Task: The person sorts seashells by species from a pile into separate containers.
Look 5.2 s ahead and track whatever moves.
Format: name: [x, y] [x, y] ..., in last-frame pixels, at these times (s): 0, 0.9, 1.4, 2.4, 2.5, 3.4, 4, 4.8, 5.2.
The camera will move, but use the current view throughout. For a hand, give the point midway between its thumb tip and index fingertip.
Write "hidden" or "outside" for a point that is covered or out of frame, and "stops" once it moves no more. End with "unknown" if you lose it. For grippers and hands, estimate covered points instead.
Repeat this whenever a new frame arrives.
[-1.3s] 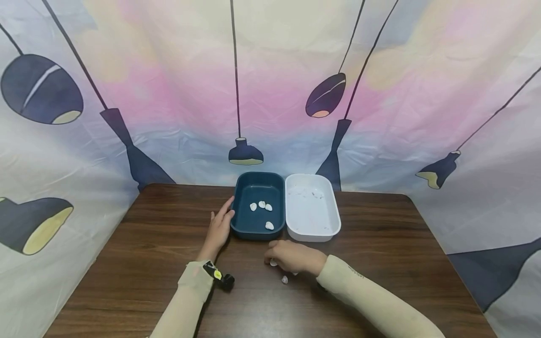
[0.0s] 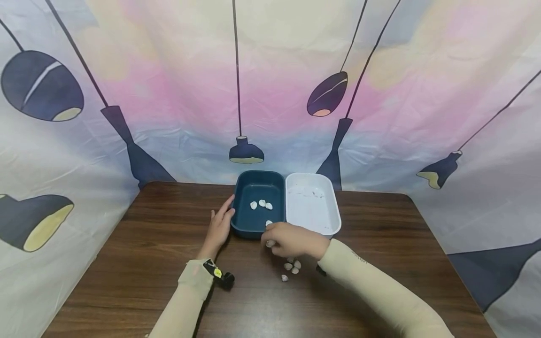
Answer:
white seashell: [270, 243] [268, 216] [265, 216] stops
right hand: [261, 248] [257, 221] [256, 220] [265, 226] [266, 230] [278, 259] [281, 263] [281, 261] [282, 254]

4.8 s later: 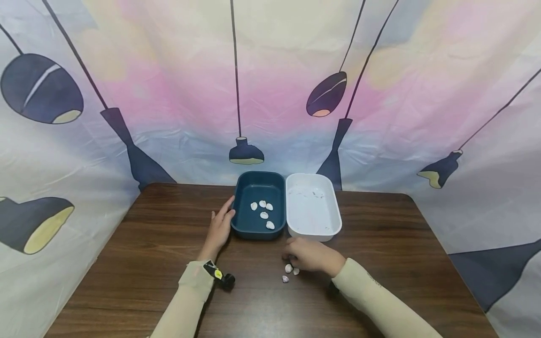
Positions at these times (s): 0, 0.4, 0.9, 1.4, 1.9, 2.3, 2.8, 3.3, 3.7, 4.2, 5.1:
small dark-marked seashell: [292, 259] [294, 250] [295, 234] [299, 219] [300, 213] [299, 211] stops
right hand: [281, 261] [283, 255] [286, 241] [291, 223] [293, 218] [291, 215] [298, 214] [294, 232] [292, 261] [292, 269] [292, 267]

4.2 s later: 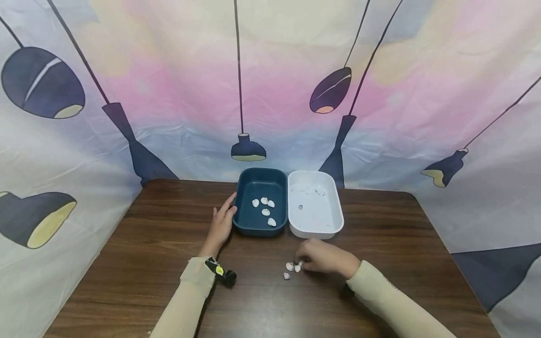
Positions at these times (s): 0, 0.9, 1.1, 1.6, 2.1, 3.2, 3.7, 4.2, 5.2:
small pinkish seashell: [301, 263] [299, 260] [299, 259] [304, 257] [304, 258] [296, 244] [299, 235] [304, 229] [310, 217]
right hand: [294, 267] [294, 265] [294, 262] [297, 262] [295, 263] [286, 245] [289, 237] [294, 231] [302, 219]

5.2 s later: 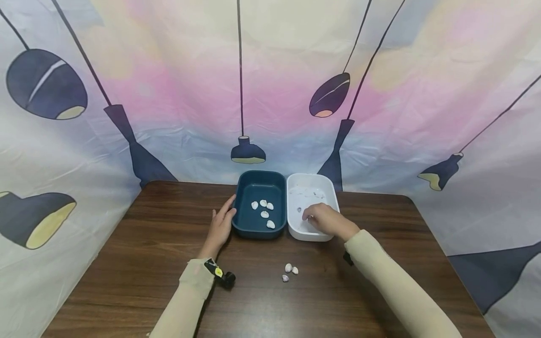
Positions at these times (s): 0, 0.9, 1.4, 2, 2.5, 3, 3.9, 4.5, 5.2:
small cream seashell: [295, 269] [295, 269] [295, 269] [295, 269] [295, 269] [295, 269] [299, 259] [301, 246] [315, 221]
right hand: [301, 221] [299, 221] [297, 218] [290, 242] [287, 272] [287, 274] [288, 262] [290, 249] [303, 228]

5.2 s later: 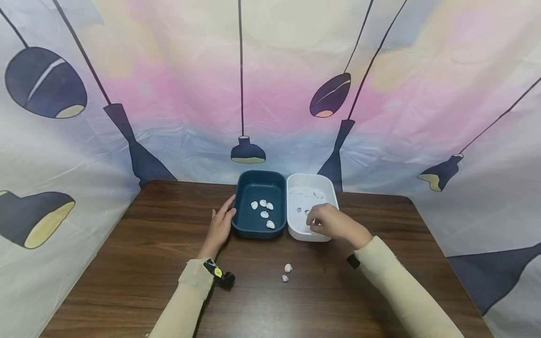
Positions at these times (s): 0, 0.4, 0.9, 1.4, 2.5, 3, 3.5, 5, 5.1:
right hand: [303, 228] [306, 223] [306, 221] [308, 217] [285, 252] [280, 265] [278, 271] [280, 271] [281, 268]

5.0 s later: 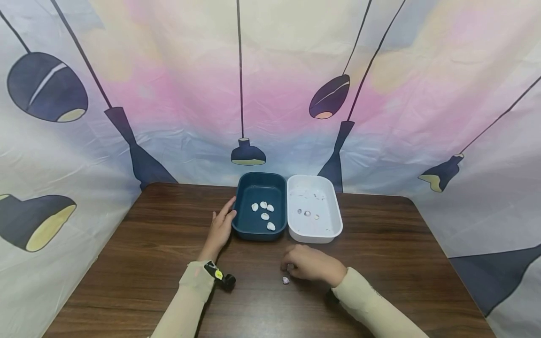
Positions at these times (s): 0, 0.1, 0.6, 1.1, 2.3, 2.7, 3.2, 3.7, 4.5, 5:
small round pale seashell: [289, 268] [291, 265] [298, 252] [307, 232] [323, 219] hidden hidden hidden [324, 221] [324, 221]
right hand: [281, 272] [281, 269] [289, 256] [297, 237] [315, 220] [315, 223] [315, 217] [302, 229] [279, 267] [276, 285]

